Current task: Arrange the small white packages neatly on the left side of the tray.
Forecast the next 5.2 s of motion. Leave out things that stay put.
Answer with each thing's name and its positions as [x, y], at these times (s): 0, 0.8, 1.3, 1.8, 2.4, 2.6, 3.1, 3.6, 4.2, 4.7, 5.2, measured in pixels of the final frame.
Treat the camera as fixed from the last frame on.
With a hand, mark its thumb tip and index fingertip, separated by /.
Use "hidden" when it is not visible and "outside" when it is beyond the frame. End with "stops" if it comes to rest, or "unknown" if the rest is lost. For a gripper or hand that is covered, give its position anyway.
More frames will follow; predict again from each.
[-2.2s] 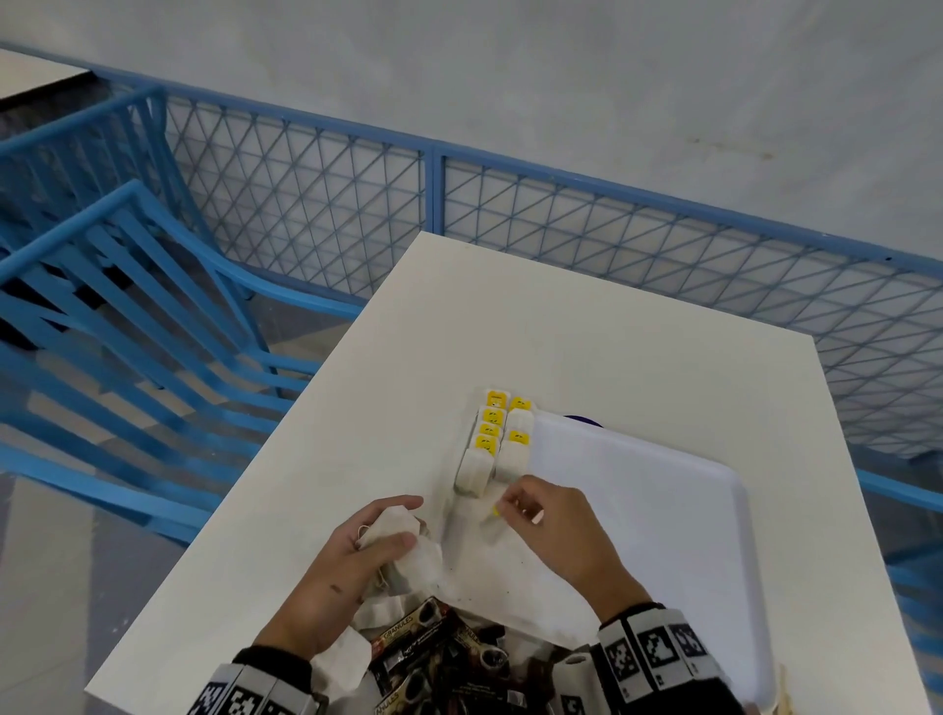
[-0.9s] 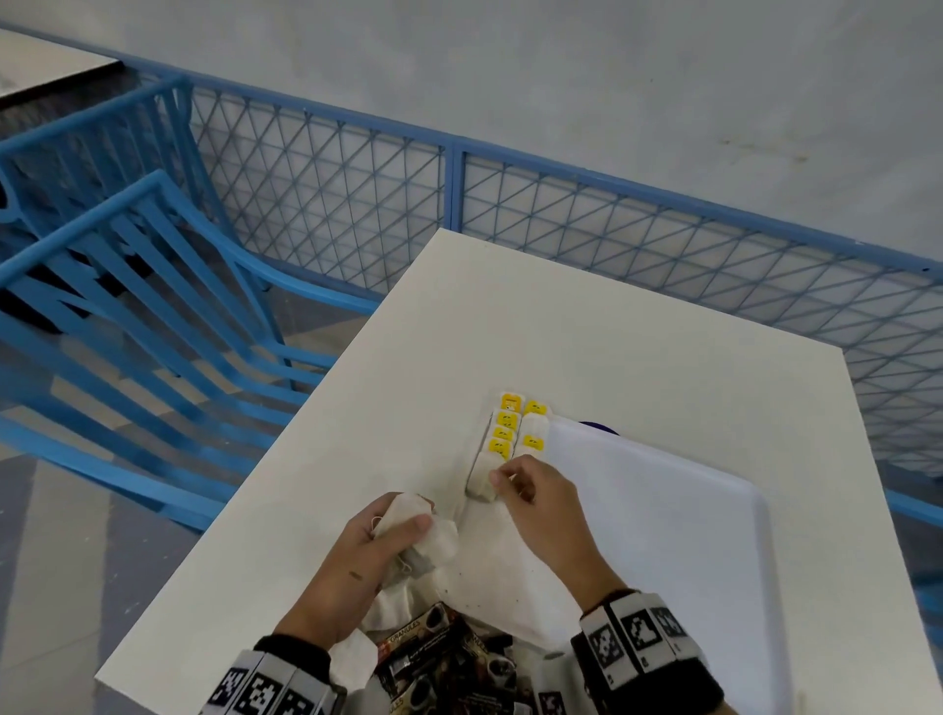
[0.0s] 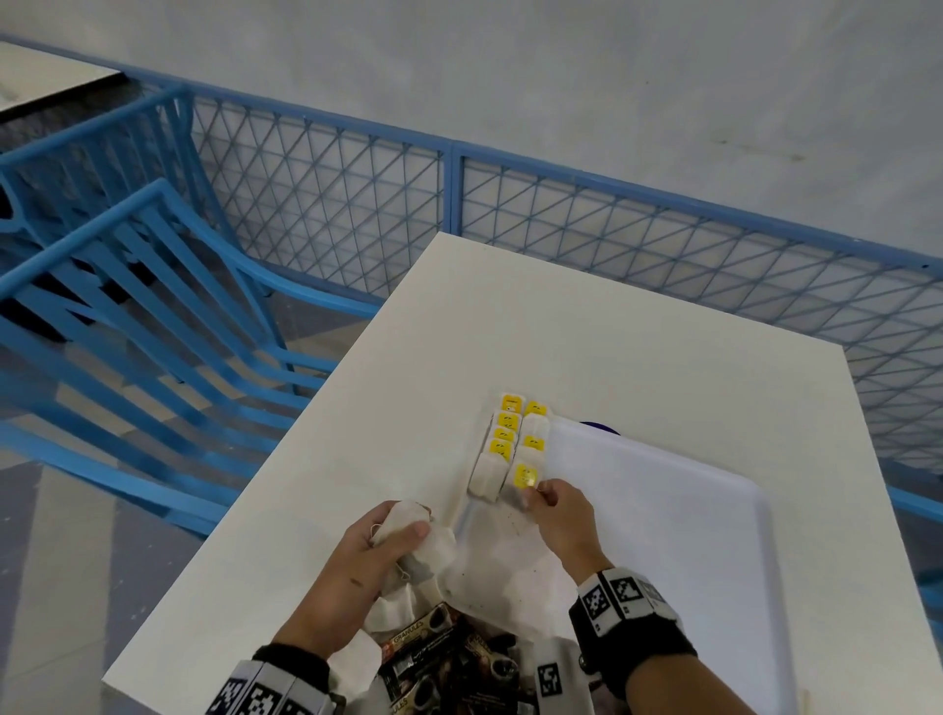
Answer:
bunch of white tea bags: [417, 540] [418, 534] [423, 538] [413, 541] [399, 554] [399, 558] [403, 551] [423, 553] [409, 562] [392, 559] [387, 560]
plain white tea bag: hidden [454, 528] [480, 521] [444, 527] [485, 500] [484, 489] stops
plain white tea bag: hidden hidden hidden hidden hidden hidden hidden [444, 527] [491, 518] [514, 526] [508, 508]
left hand: [429, 528]/[436, 518] [438, 516]/[443, 512] [458, 541]/[463, 534] [442, 542]/[442, 535] [422, 540]/[429, 535] [420, 547]/[427, 526] [423, 543]/[435, 523] [457, 548]/[455, 542] [440, 547]/[442, 549] [416, 535]/[421, 540] [407, 535]/[418, 540]
right hand: [528, 488]/[532, 496] [449, 527]/[460, 532] [486, 511]/[490, 512] [476, 536]/[453, 510] [488, 525]/[487, 518] [484, 508]/[497, 506] [480, 502]/[496, 508] [451, 522]/[454, 519] [489, 514]/[507, 526] [517, 521]/[514, 523] [512, 489]/[509, 479]

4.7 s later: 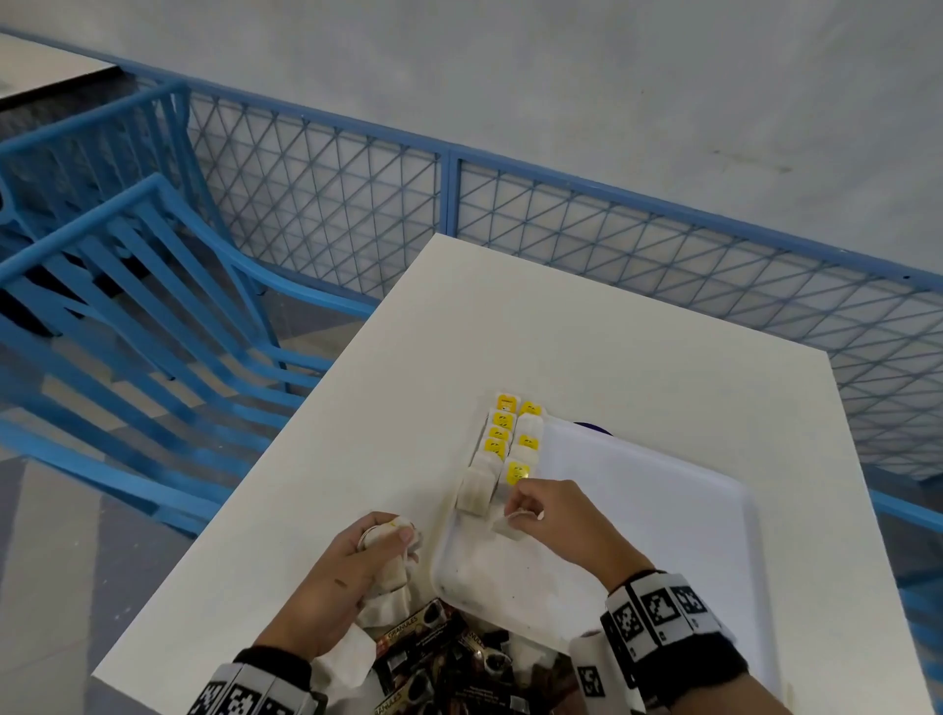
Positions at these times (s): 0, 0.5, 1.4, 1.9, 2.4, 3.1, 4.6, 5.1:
bunch of white tea bags: [389, 553] [384, 554] [409, 540] [408, 547] [414, 562] [418, 569] [390, 549] [406, 551]
plain white tea bag: [510, 520] [503, 504] [515, 498] stops
white tea bag with yellow tag: hidden hidden hidden [422, 553] [477, 508] [456, 523] [471, 508] [469, 507]
left hand: [413, 529]/[417, 535] [404, 529]/[414, 535] [415, 496]/[437, 515] [406, 510]/[436, 506] [431, 541]/[452, 538] [434, 556]/[460, 535] [409, 553]/[410, 523] [419, 538]/[434, 537]
right hand: [512, 517]/[510, 519] [507, 486]/[504, 477] [407, 553]/[422, 547] [425, 548]/[435, 550] [485, 516]/[500, 527] [481, 516]/[478, 507] [470, 514]/[490, 518] [463, 502]/[481, 514]

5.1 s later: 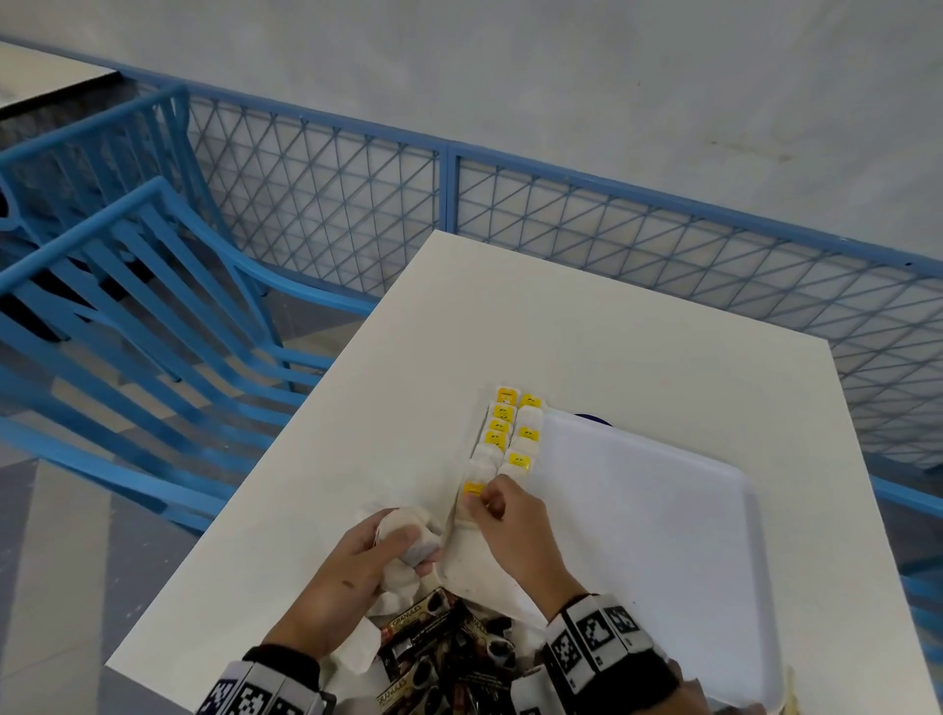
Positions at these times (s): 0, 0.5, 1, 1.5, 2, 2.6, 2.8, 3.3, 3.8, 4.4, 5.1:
bunch of white tea bags: [408, 540] [417, 538] [418, 540] [412, 541] [416, 543] [413, 545] [419, 537] [413, 548] [418, 542] [402, 559] [411, 545]
white tea bag with yellow tag: hidden [438, 536] [472, 508] [448, 528] [452, 536] [505, 500] [505, 499] stops
plain white tea bag: hidden hidden hidden hidden hidden hidden hidden [457, 515] [451, 539] [459, 532] [467, 514]
left hand: [421, 527]/[435, 526] [430, 509]/[455, 517] [449, 533]/[445, 531] [441, 533]/[449, 535] [441, 529]/[450, 534] [418, 528]/[436, 529] [425, 525]/[439, 527] [434, 522]/[440, 523] [462, 529]/[452, 543] [410, 523]/[423, 516] [416, 520]/[422, 515]
right hand: [464, 492]/[482, 504] [426, 549]/[441, 531] [470, 513]/[488, 529] [465, 547]/[466, 528] [458, 557]/[453, 552] [498, 515]/[514, 519] [500, 504]/[522, 503] [460, 527]/[473, 530] [440, 564]/[447, 553] [469, 553]/[489, 542] [473, 519]/[494, 521]

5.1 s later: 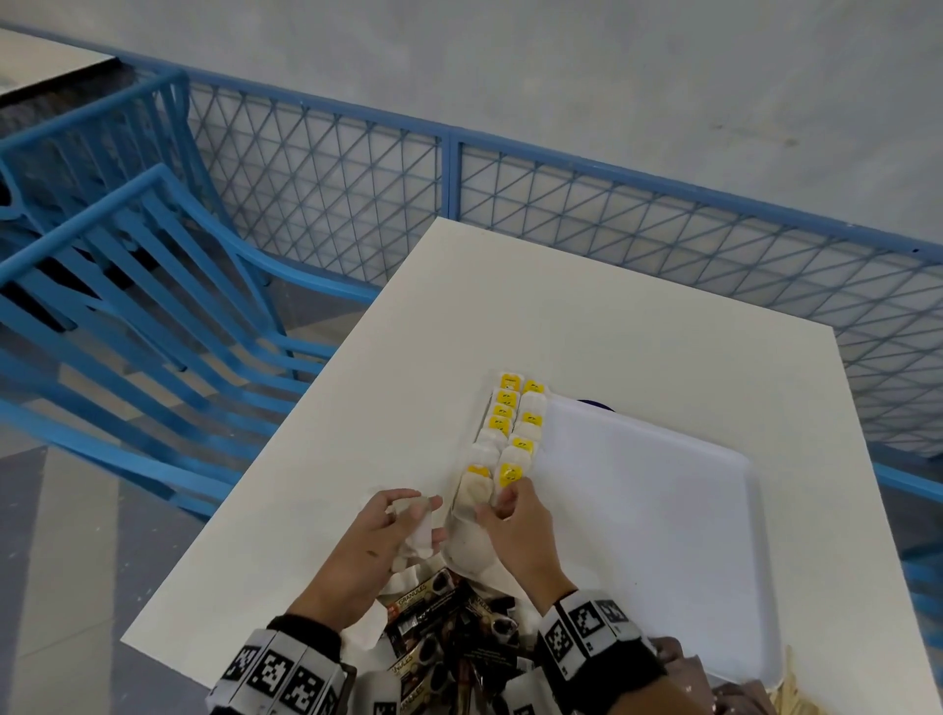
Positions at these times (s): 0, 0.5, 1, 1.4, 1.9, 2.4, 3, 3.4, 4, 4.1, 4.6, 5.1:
bunch of white tea bags: [417, 526] [441, 531] [427, 545] [437, 536] [446, 521] [468, 513] stops
plain white tea bag: hidden [449, 549] [500, 505] [514, 531] [507, 510] [504, 499] stops
bunch of loose white tea bags: [368, 591] [368, 591] [368, 591] [368, 591] [368, 591] [368, 591] [368, 591] [368, 591] [359, 537] [346, 532] [262, 667] [295, 652]
left hand: [422, 501]/[427, 497] [455, 508]/[469, 506] [436, 518]/[459, 499] [448, 543]/[457, 505] [455, 511]/[454, 493] [475, 506]/[474, 471] [394, 504]/[405, 480] [354, 616]/[340, 550] [375, 537]/[370, 502] [373, 539]/[370, 520] [327, 714]/[339, 682] [333, 657]/[326, 622]
right hand: [478, 502]/[498, 503] [445, 540]/[445, 543] [504, 506]/[493, 510] [510, 520]/[517, 514] [506, 506]/[514, 487] [504, 495]/[508, 471] [476, 501]/[478, 502] [395, 566]/[411, 532] [426, 547]/[406, 524] [427, 535]/[409, 516] [371, 582]/[350, 591] [369, 619]/[357, 592]

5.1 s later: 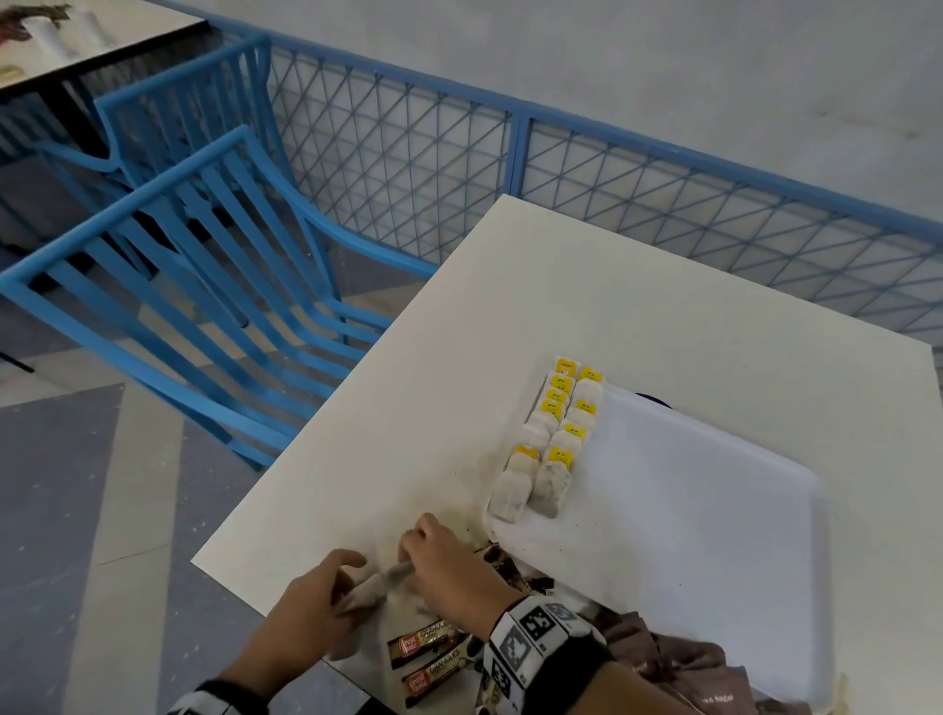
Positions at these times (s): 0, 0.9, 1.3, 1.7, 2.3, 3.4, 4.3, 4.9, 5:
bunch of loose white tea bags: [368, 593] [491, 508] [471, 476] [447, 478] [457, 481] [468, 486] [470, 497] [464, 483] [469, 483]
plain white tea bag: hidden hidden [515, 491] [546, 500] [545, 501] hidden hidden hidden hidden
plain white tea bag: hidden hidden hidden hidden hidden [548, 496] [548, 519] hidden hidden
left hand: [377, 607]/[373, 574] [520, 524]/[521, 508] [506, 498]/[501, 480] [473, 481]/[472, 467] [475, 495]/[480, 478] [485, 499]/[492, 484] [487, 519]/[484, 487] [500, 494]/[499, 484] [496, 489]/[511, 486]
right hand: [411, 578]/[402, 551] [493, 507]/[503, 494] [503, 505]/[506, 493] [546, 523]/[548, 517] [545, 513]/[559, 516] [549, 500]/[550, 510] [540, 506]/[539, 505] [507, 503]/[506, 506] [503, 518]/[510, 516]

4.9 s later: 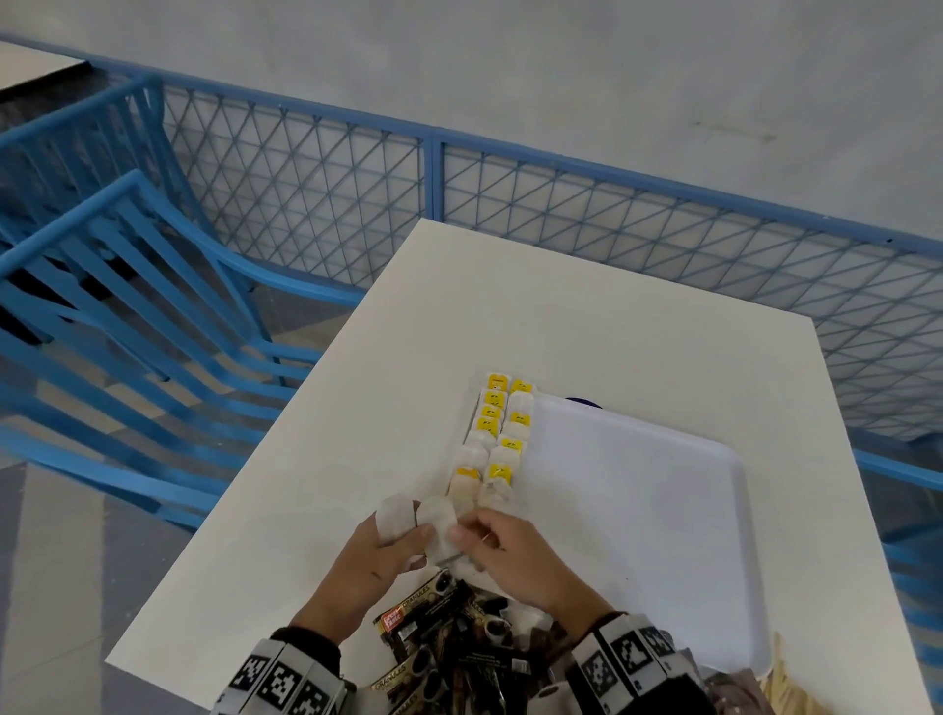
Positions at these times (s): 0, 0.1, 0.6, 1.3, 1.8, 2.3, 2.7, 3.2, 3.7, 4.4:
bunch of loose white tea bags: [398, 520] [402, 519] [417, 520] [412, 529] [408, 537] [395, 546] [427, 543] [463, 550] stops
plain white tea bag: [439, 526] [448, 527] [500, 529] [490, 549] hidden hidden hidden [488, 556] stops
left hand: [438, 524]/[439, 513] [434, 519]/[450, 512] [438, 527]/[443, 502] [429, 535]/[435, 513] [416, 520]/[436, 522] [415, 541]/[415, 538] [430, 547]/[444, 523] [467, 536]/[458, 547] [459, 538]/[444, 527] [447, 532]/[435, 506]
right hand: [447, 531]/[448, 534] [445, 548]/[453, 543] [501, 547]/[513, 547] [490, 553]/[515, 537] [452, 537]/[453, 538] [450, 525]/[456, 522] [477, 513]/[483, 494] [544, 559]/[546, 555] [514, 571]/[520, 569] [493, 544]/[513, 521]

